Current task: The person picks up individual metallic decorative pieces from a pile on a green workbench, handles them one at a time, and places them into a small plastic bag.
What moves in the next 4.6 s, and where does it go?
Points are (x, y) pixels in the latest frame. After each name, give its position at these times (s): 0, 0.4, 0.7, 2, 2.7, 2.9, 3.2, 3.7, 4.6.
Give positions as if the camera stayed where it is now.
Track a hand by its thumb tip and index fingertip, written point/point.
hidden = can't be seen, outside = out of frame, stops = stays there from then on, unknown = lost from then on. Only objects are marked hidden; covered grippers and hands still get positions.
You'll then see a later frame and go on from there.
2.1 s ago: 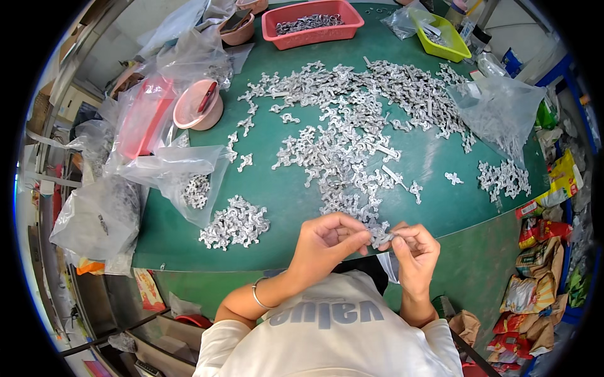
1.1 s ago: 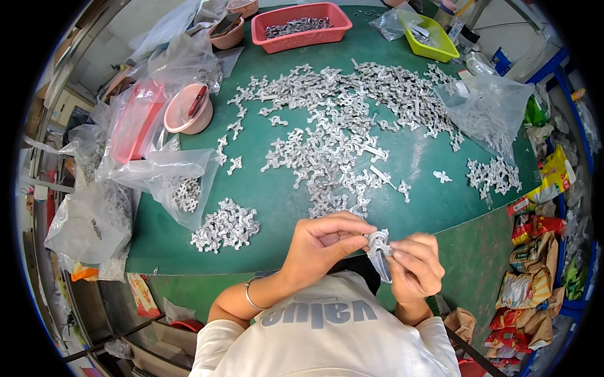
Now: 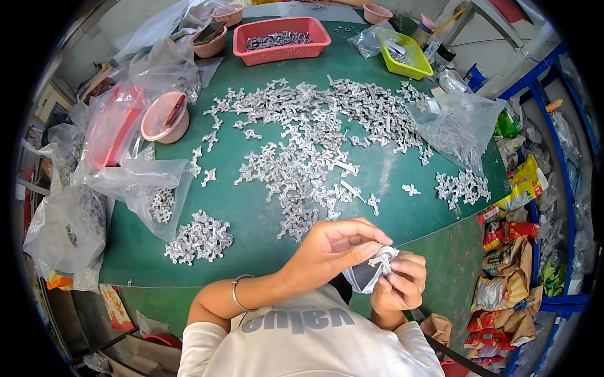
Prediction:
silver metal cross: (383, 258) (369, 241) (406, 226) (393, 258) hidden hidden hidden hidden hidden
silver metal cross: (374, 203) (374, 203) (374, 203) (354, 237) hidden hidden hidden hidden hidden
thin metal strip: (351, 190) (351, 190) (351, 190) (351, 190) (361, 181) (355, 173) (337, 167) (412, 134) hidden
flat metal strip: (343, 165) (343, 165) (343, 165) (343, 165) (343, 165) (343, 165) (333, 162) (419, 120) hidden
left hand: (374, 250)/(386, 245) (359, 248)/(366, 234) (328, 250)/(334, 234) (343, 240)/(351, 227) (231, 239)/(233, 228) (241, 238)/(241, 226) (247, 240)/(244, 227) (240, 232)/(240, 220) (266, 239)/(266, 227)
right hand: (372, 277)/(388, 275) (376, 247)/(376, 239) (412, 216)/(411, 216) (368, 246)/(365, 239) (373, 196)/(376, 195) (367, 183)/(369, 182) (345, 169)/(349, 165) (416, 134)/(409, 135) (356, 206)/(357, 193)

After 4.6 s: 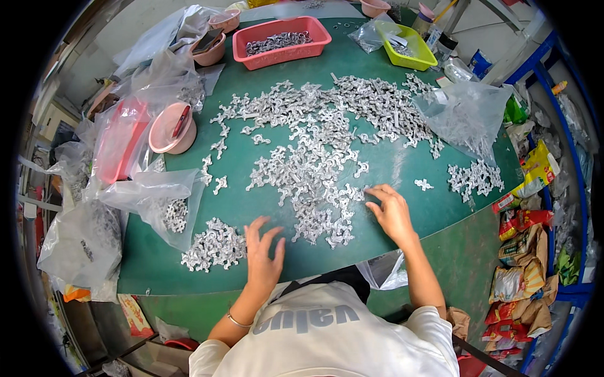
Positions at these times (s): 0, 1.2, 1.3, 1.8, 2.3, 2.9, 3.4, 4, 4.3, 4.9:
silver metal cross: (356, 194) (347, 240) (347, 242) (351, 249) (353, 256) (350, 253) (384, 234) hidden hidden hidden
silver metal cross: hidden hidden hidden hidden hidden hidden hidden (353, 195) (339, 229) (338, 267)
left hand: (281, 242)/(280, 230) (342, 253)/(345, 230) (341, 257)/(342, 232) (339, 263)/(342, 238) (339, 262)/(341, 250) (336, 245)/(338, 255) (348, 258)/(350, 247) (332, 249)/(336, 239) (330, 243)/(330, 221) (323, 276)/(322, 266)
right hand: (369, 204)/(370, 191) (360, 245)/(361, 238) (365, 246)/(365, 240) (360, 256)/(369, 244) (364, 258)/(371, 249) (368, 251)/(366, 253) (397, 203)/(389, 222) (363, 194)/(365, 189) (349, 223)/(347, 219) (344, 266)/(341, 255)

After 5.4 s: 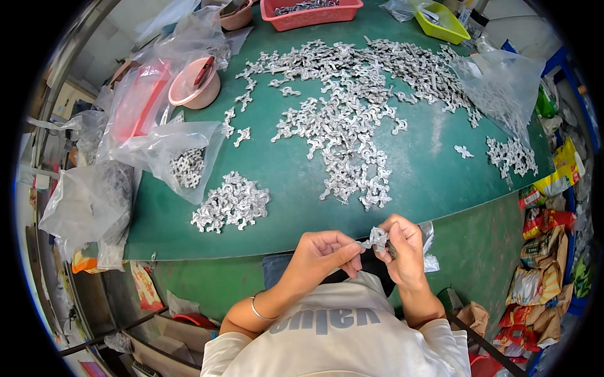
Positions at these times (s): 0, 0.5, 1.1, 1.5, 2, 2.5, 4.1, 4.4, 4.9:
silver metal cross: (377, 238) (390, 242) (416, 231) hidden hidden hidden hidden hidden hidden
silver metal cross: hidden hidden (381, 198) (381, 198) (377, 217) (381, 225) (402, 215) (400, 224) (402, 229)
left hand: (355, 245)/(358, 252) (368, 250)/(370, 260) (370, 249)/(375, 233) (358, 244)/(363, 231) (360, 229)/(370, 198) (363, 226)/(368, 214) (378, 229)/(380, 209) (382, 238)/(387, 222) (381, 244)/(387, 229)
right hand: (392, 222)/(381, 235) (414, 226)/(392, 235) (434, 190)/(427, 207) (386, 209)/(394, 191) (389, 215)/(383, 214) (388, 226)/(382, 215) (418, 209)/(408, 200) (416, 224)/(408, 213) (419, 227)/(410, 219)

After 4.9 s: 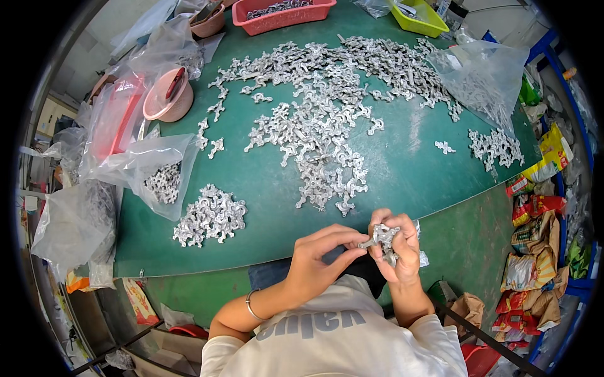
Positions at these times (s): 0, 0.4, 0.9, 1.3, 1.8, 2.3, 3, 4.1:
silver metal cross: (380, 236) (378, 235) (378, 235) (381, 251) (383, 264) (398, 275) (406, 284) (403, 281)
left hand: (360, 252)/(365, 237) (353, 245)/(362, 245) (353, 246)/(360, 250) (367, 274)/(374, 268) (373, 288)/(380, 279) (381, 301)/(389, 291) (386, 305)/(390, 297) (386, 302)/(389, 295)
right hand: (398, 233)/(388, 225) (397, 221)/(390, 231) (397, 220)/(391, 233) (392, 226)/(390, 242) (389, 236)/(390, 250) (410, 249)/(405, 260) (423, 261)/(408, 269) (420, 256)/(405, 263)

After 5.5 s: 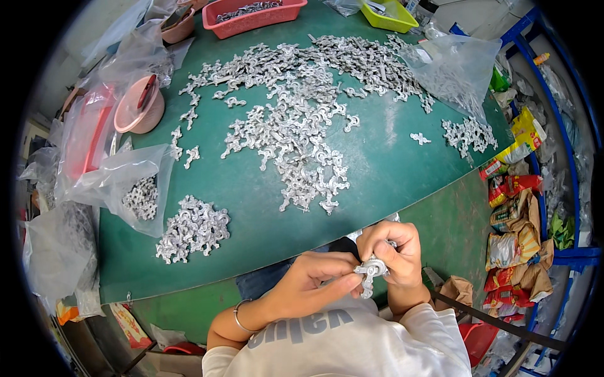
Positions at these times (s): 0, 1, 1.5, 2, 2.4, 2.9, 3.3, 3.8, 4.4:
silver metal cross: (371, 271) (381, 271) (376, 254) (304, 233) (294, 226) (314, 229) (293, 216) (298, 221) (310, 230)
silver metal cross: hidden hidden hidden hidden hidden (359, 162) (346, 215) (343, 234) (344, 231)
left hand: (355, 278)/(357, 288) (368, 285)/(375, 283) (363, 263)/(364, 255) (299, 236)/(303, 227) (288, 230)/(289, 218) (304, 232)/(305, 216) (295, 224)/(289, 201) (318, 231)/(310, 217) (326, 243)/(325, 220)
right hand: (376, 245)/(364, 256) (375, 242)/(369, 256) (383, 232)/(374, 241) (351, 182)/(349, 178) (344, 171)/(348, 153) (363, 164)/(366, 166) (354, 206)/(352, 203) (347, 224)/(340, 205) (354, 217)/(355, 222)

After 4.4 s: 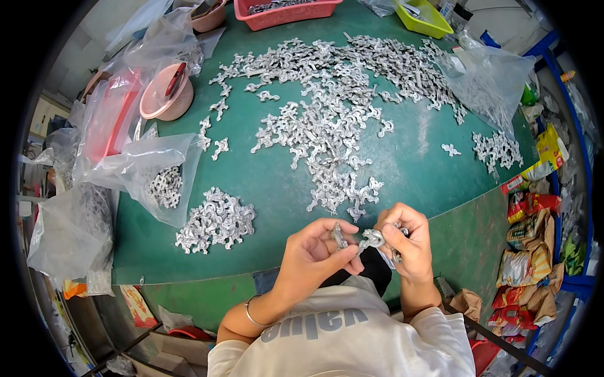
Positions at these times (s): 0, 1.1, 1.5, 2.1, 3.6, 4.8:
silver metal cross: (339, 236) (223, 226) hidden hidden hidden hidden
silver metal cross: (372, 239) (338, 239) (324, 239) (366, 246) (385, 270) (387, 271)
left hand: (354, 250)/(354, 227) (235, 224)/(228, 216) (334, 248)/(321, 204) (371, 268)/(367, 216) (388, 308)/(389, 242) (386, 305)/(392, 242)
right hand: (384, 227)/(383, 231) (389, 194)/(389, 184) (351, 240)/(347, 227) (376, 235)/(376, 244) (394, 253)/(396, 264) (400, 263)/(397, 260)

